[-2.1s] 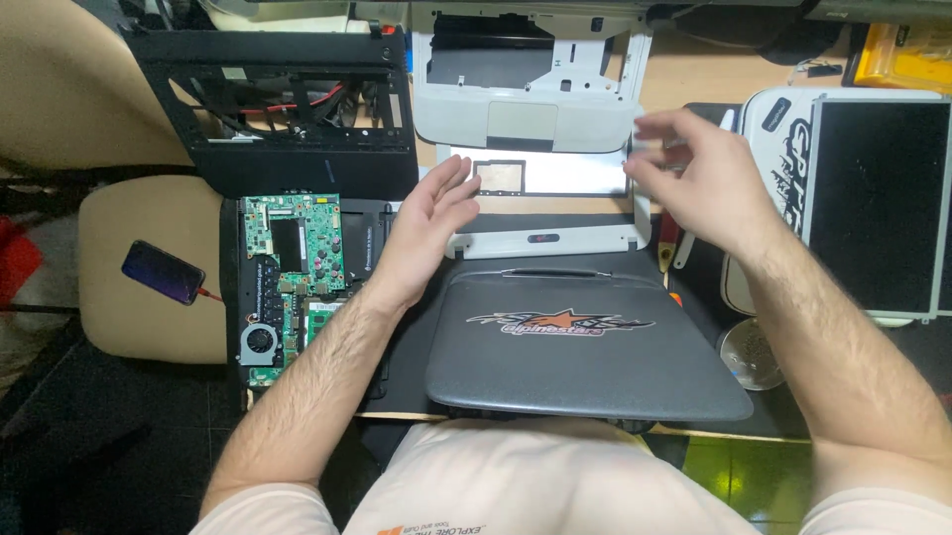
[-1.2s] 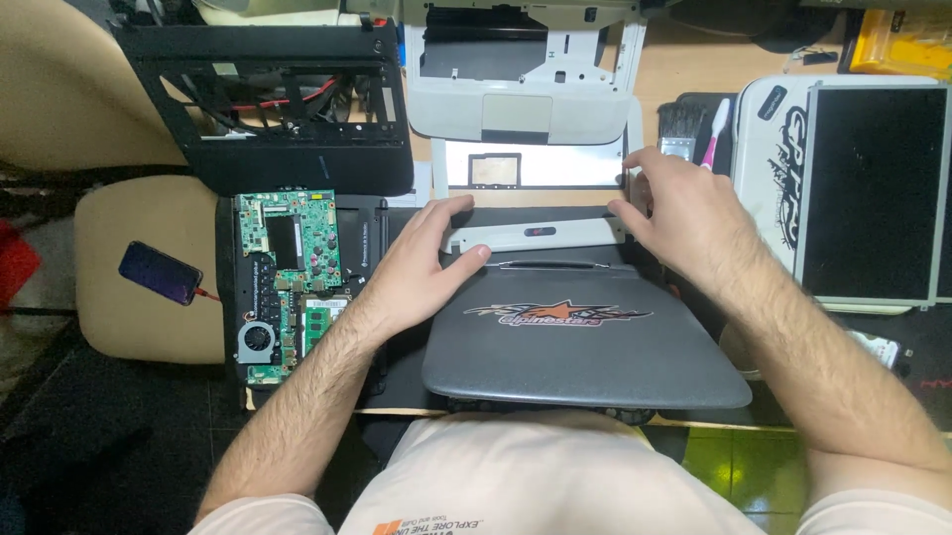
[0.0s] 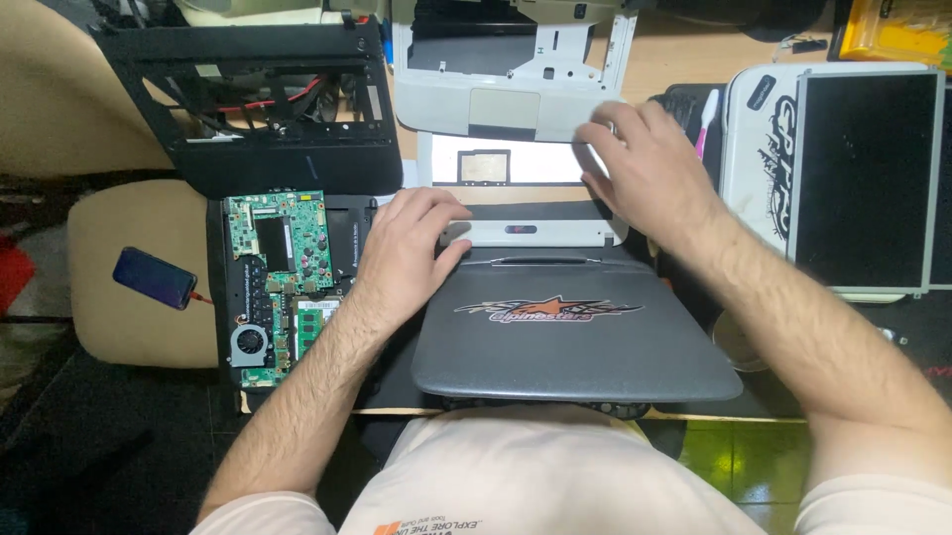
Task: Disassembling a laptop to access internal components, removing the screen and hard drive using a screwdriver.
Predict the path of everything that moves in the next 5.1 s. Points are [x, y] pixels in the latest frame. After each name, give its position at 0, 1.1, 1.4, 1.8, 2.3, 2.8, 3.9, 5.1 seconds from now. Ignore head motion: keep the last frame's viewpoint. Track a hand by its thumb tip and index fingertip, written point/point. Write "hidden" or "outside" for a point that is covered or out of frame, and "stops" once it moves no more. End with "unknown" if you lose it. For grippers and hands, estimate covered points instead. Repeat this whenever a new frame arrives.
dark gray laptop with star sticker on its lid: [568, 327] [568, 327] [571, 317] [562, 311] [579, 259] [573, 240] [562, 258] [562, 258]
left hand: [464, 243]/[468, 214] [449, 253]/[461, 242] [395, 335]/[454, 276] [384, 313]/[446, 250] [406, 162]/[440, 215] [400, 132]/[437, 180] [518, 333]/[505, 288] [501, 339]/[472, 265]
right hand: [595, 165]/[589, 130] [720, 149]/[705, 112] outside/[872, 519] [548, 384]/[556, 348] [543, 413]/[551, 361] [547, 409]/[553, 354] [548, 417]/[565, 363] [598, 349]/[624, 327]

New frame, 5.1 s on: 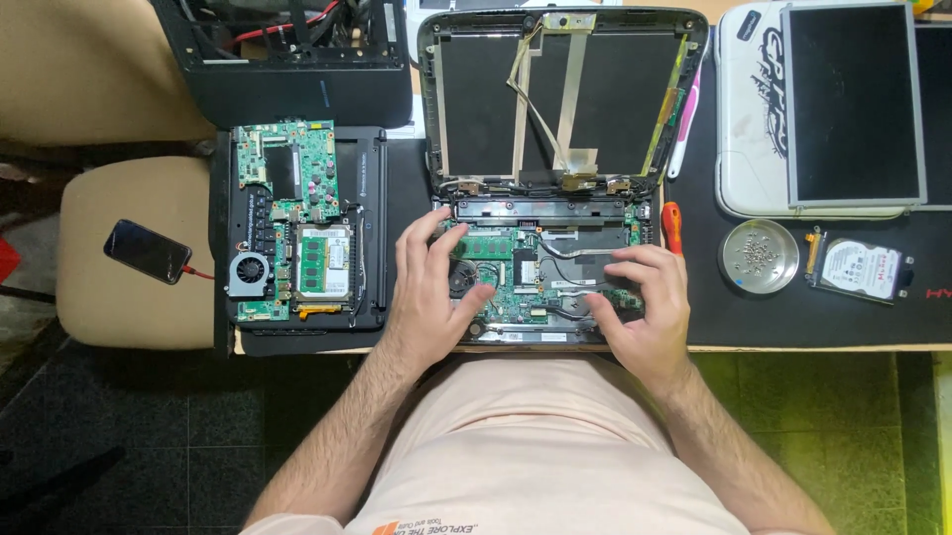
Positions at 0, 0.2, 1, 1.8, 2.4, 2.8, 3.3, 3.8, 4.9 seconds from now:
orange-handled screwdriver: [674, 236] [674, 236] [674, 236] [674, 236] [682, 264] [713, 286] [711, 291] [718, 307] [596, 330]
left hand: [497, 285]/[467, 225] [499, 287]/[472, 229] [501, 297]/[480, 243] [498, 289]/[479, 256] [498, 290]/[479, 263] [497, 290]/[478, 264] [498, 291]/[479, 264] [502, 292]/[482, 265] [533, 320]/[535, 319]
right hand: [585, 291]/[606, 269] [589, 285]/[603, 270] [611, 279]/[613, 266] [662, 289]/[674, 265] [690, 284]/[697, 271] [690, 295]/[723, 300] [688, 289]/[705, 298] [691, 295]/[672, 299] [568, 339]/[583, 329]

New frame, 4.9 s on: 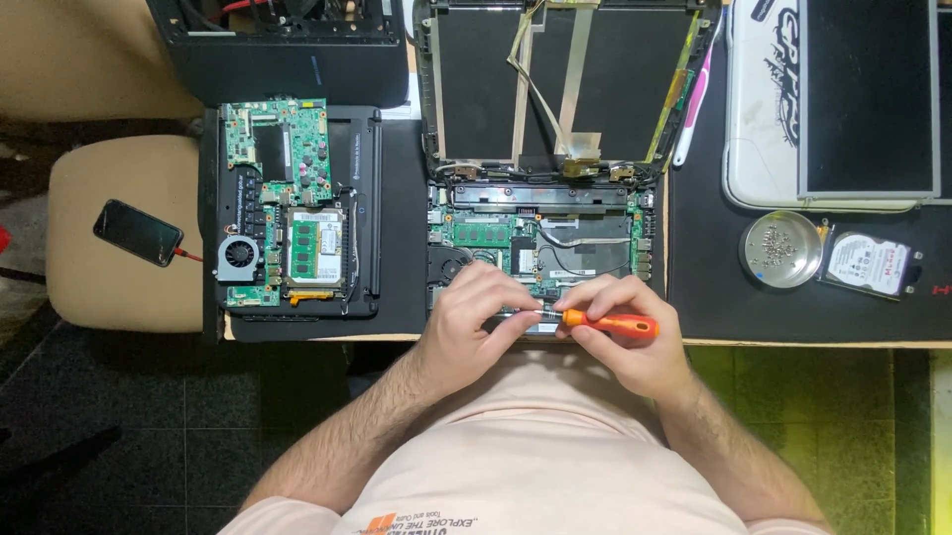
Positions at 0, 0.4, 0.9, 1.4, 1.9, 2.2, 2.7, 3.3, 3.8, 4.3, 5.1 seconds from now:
orange-handled screwdriver: [602, 322] [604, 323] [698, 271] [637, 266] [632, 265] [633, 264] [571, 299] [542, 307] stops
left hand: [537, 311]/[539, 309] [534, 320]/[528, 297] [463, 304]/[440, 281] [480, 279]/[479, 262] [491, 296]/[490, 292] [499, 285]/[490, 287] stops
right hand: [572, 330]/[589, 320] [578, 331]/[596, 319] [694, 267]/[698, 266] [625, 269]/[655, 247] [613, 269]/[634, 248] [614, 268]/[643, 240] [564, 306]/[578, 302] [539, 308]/[547, 315] stops

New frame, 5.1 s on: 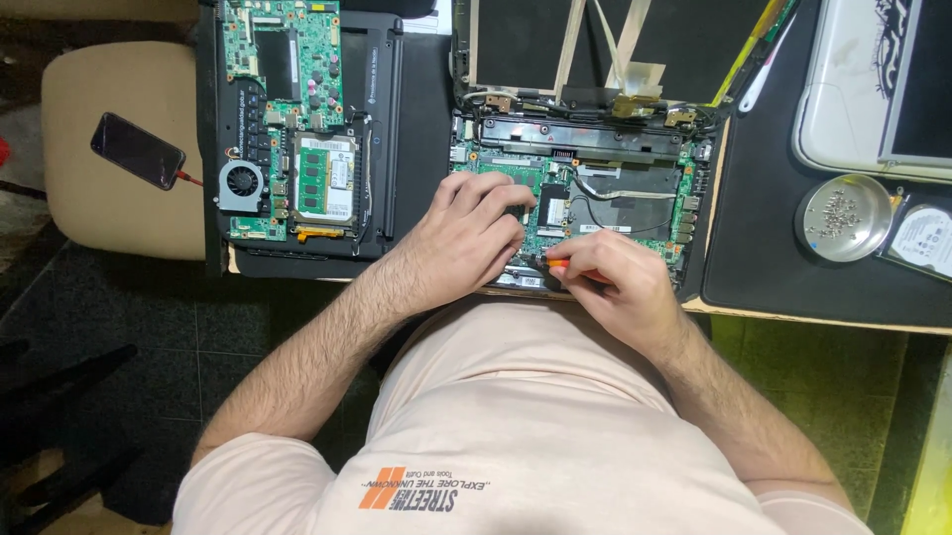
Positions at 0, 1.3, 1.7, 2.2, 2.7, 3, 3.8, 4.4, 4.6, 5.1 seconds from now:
orange-handled screwdriver: [577, 269] [722, 270] [712, 267] [699, 252] [699, 256] [701, 259] [641, 252] [643, 258] [685, 258] [694, 263]
left hand: [517, 241]/[505, 240] [596, 257]/[590, 251] [612, 244]/[610, 234] [620, 233]/[611, 235] [621, 232]/[608, 233] [582, 224]/[583, 222] [570, 249]/[564, 242] [569, 249]/[565, 242] [574, 249]/[566, 241] [593, 233]/[590, 236]
right hand: [557, 260]/[566, 275] [685, 266]/[734, 268] [673, 257]/[702, 258] [671, 247]/[713, 240] [670, 249]/[715, 242] [668, 252]/[712, 246] [611, 246]/[645, 238] [612, 251]/[647, 248] [655, 247]/[696, 252] [663, 252]/[705, 260]

